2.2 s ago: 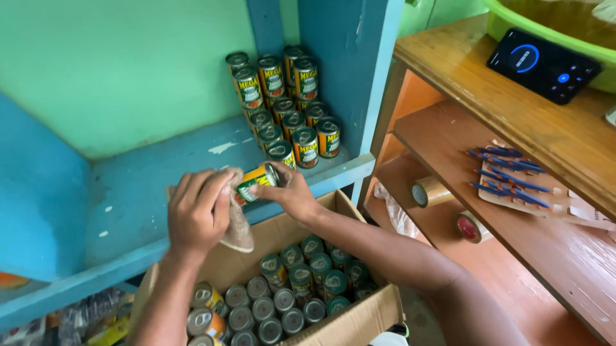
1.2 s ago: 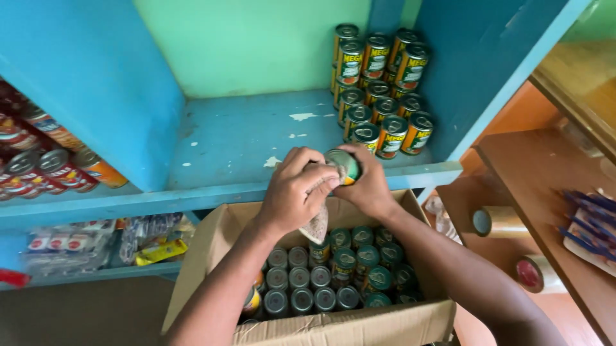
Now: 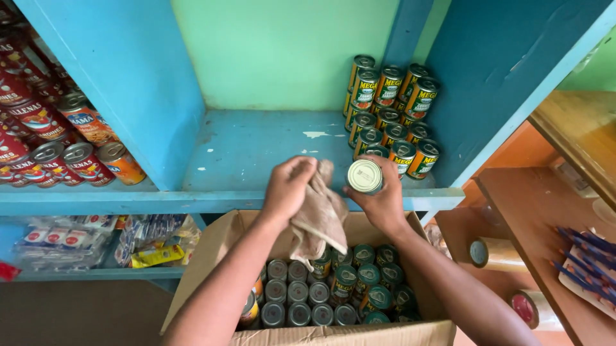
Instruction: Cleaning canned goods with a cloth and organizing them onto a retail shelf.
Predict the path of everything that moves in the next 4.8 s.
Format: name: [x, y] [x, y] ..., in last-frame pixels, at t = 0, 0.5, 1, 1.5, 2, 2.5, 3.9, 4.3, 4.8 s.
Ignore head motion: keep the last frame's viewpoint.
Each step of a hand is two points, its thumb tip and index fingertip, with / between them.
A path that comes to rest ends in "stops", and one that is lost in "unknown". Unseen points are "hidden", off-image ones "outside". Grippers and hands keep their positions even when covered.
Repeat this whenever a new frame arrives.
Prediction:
green and yellow Mega sardine can: [366, 176] [355, 185] [345, 181] [354, 185] [351, 181] [348, 181] [344, 176] [359, 168] [351, 177]
beige cleaning cloth: [319, 213] [328, 225] [312, 204] [339, 216] [329, 208] [329, 196] [297, 177] [303, 177] [323, 200]
left hand: [316, 167]/[323, 164] [341, 180]/[345, 167] [305, 156]/[304, 158] [344, 187]/[341, 165] [313, 163]/[333, 164] [333, 168]/[326, 157] [285, 143]/[295, 148] [296, 139]/[306, 145] [322, 159]/[329, 155]
right hand: [345, 190]/[363, 157] [334, 200]/[350, 166] [329, 201]/[356, 162] [335, 202]/[344, 163] [341, 202]/[359, 161] [337, 200]/[350, 165] [337, 186]/[356, 156] [342, 187]/[369, 152] [337, 196]/[363, 161]

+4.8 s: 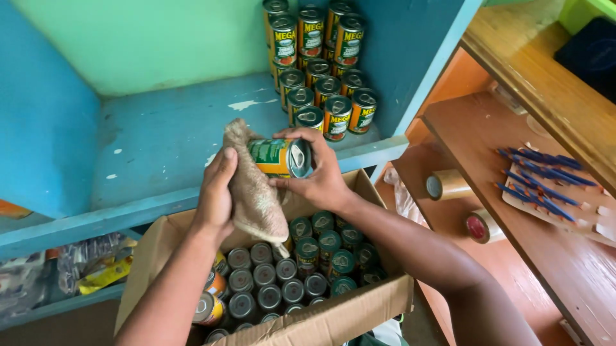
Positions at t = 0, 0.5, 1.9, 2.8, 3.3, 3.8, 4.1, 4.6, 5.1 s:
green and yellow Mega sardine can: [279, 158] [279, 162] [299, 140] [293, 161] [294, 162] [295, 160] [294, 159] [289, 165] [293, 157]
beige cleaning cloth: [253, 190] [259, 191] [246, 176] [261, 181] [255, 167] [270, 228] [282, 236] [257, 218] [275, 228]
left hand: [237, 144]/[251, 136] [261, 163]/[255, 137] [243, 157]/[224, 129] [280, 174]/[287, 158] [268, 164]/[274, 158] [275, 179]/[270, 185] [285, 186]/[278, 187] [255, 164]/[255, 168] [281, 178]/[292, 181]
right hand: [268, 182]/[288, 136] [270, 184]/[272, 144] [283, 167]/[291, 128] [295, 164]/[278, 147] [287, 156]/[280, 145] [309, 164]/[282, 143] [305, 164]/[282, 144] [303, 168]/[274, 151] [303, 168]/[281, 132]

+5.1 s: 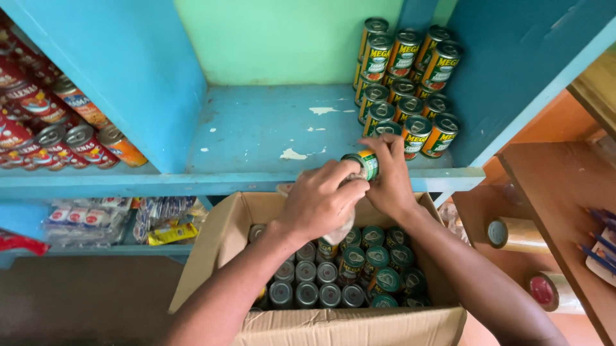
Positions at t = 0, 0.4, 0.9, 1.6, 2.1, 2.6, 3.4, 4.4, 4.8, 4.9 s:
green and yellow Mega sardine can: [363, 165] [380, 145] [373, 153] [352, 185] [360, 172] [368, 164] [361, 168] [371, 160] stops
beige cleaning cloth: [339, 225] [328, 190] [331, 196] [343, 169] [325, 196] [337, 220] [334, 205] [342, 214] [331, 219] [330, 217]
left hand: [355, 181]/[365, 185] [336, 164]/[337, 153] [336, 169]/[338, 155] [349, 171]/[355, 171] [336, 160]/[339, 157] [356, 179]/[364, 178] [362, 180]/[370, 182] [359, 172]/[362, 164] [353, 178]/[351, 166] [350, 172]/[345, 162]
right hand: [370, 178]/[359, 140] [358, 166]/[394, 116] [392, 149]/[375, 126] [334, 201]/[339, 168] [349, 177]/[353, 152] [360, 169]/[363, 146] [355, 175]/[351, 151] [361, 166]/[362, 141] stops

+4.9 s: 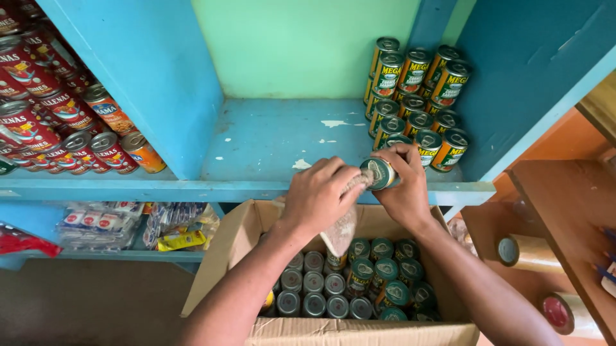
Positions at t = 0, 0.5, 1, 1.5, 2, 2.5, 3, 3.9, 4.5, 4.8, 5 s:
green and yellow Mega sardine can: [379, 172] [376, 181] [374, 186] [385, 174] [369, 183] [379, 166] [369, 177] [378, 167] [378, 165] [375, 168] [371, 176]
beige cleaning cloth: [341, 226] [349, 237] [345, 231] [341, 226] [339, 233] [328, 195] [325, 182] [339, 215] [352, 211] [342, 207] [339, 207]
left hand: [361, 183]/[357, 174] [376, 196]/[379, 192] [363, 188]/[365, 180] [363, 182]/[363, 175] [364, 190]/[370, 184] [333, 161]/[329, 151] [371, 190]/[374, 185] [341, 167]/[343, 164] [366, 184]/[360, 175] [348, 166]/[341, 162] [343, 168]/[339, 164]
right hand: [373, 180]/[371, 154] [370, 184]/[366, 163] [373, 193]/[358, 169] [375, 180]/[378, 156] [366, 189]/[357, 166] [368, 183]/[389, 149] [353, 197]/[363, 162] [361, 195]/[386, 153] [363, 185]/[378, 151] [361, 186]/[376, 154] [355, 195]/[362, 161]

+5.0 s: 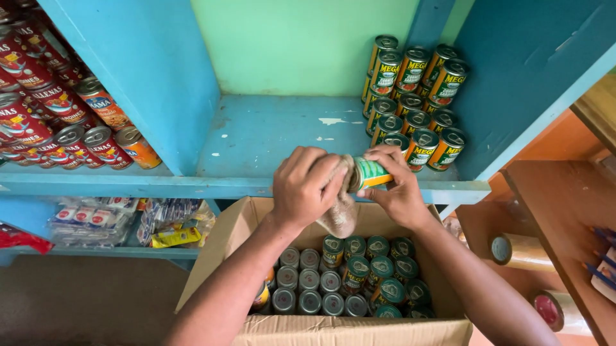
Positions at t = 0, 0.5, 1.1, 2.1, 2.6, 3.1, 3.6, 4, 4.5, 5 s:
green and yellow Mega sardine can: [371, 173] [368, 165] [372, 171] [378, 159] [431, 72] [418, 82] stops
beige cleaning cloth: [340, 204] [331, 202] [306, 224] [309, 233] [310, 235] [309, 236] stops
left hand: [344, 165]/[339, 161] [332, 155]/[327, 151] [337, 189]/[337, 170] [344, 206]/[336, 187] [347, 205]/[339, 185] [346, 205]/[336, 186] [343, 204]/[334, 186] stops
right hand: [355, 192]/[362, 158] [356, 187]/[367, 145] [366, 178]/[377, 145] [374, 174]/[382, 131] [428, 85]/[439, 44] [420, 90]/[428, 54] stops

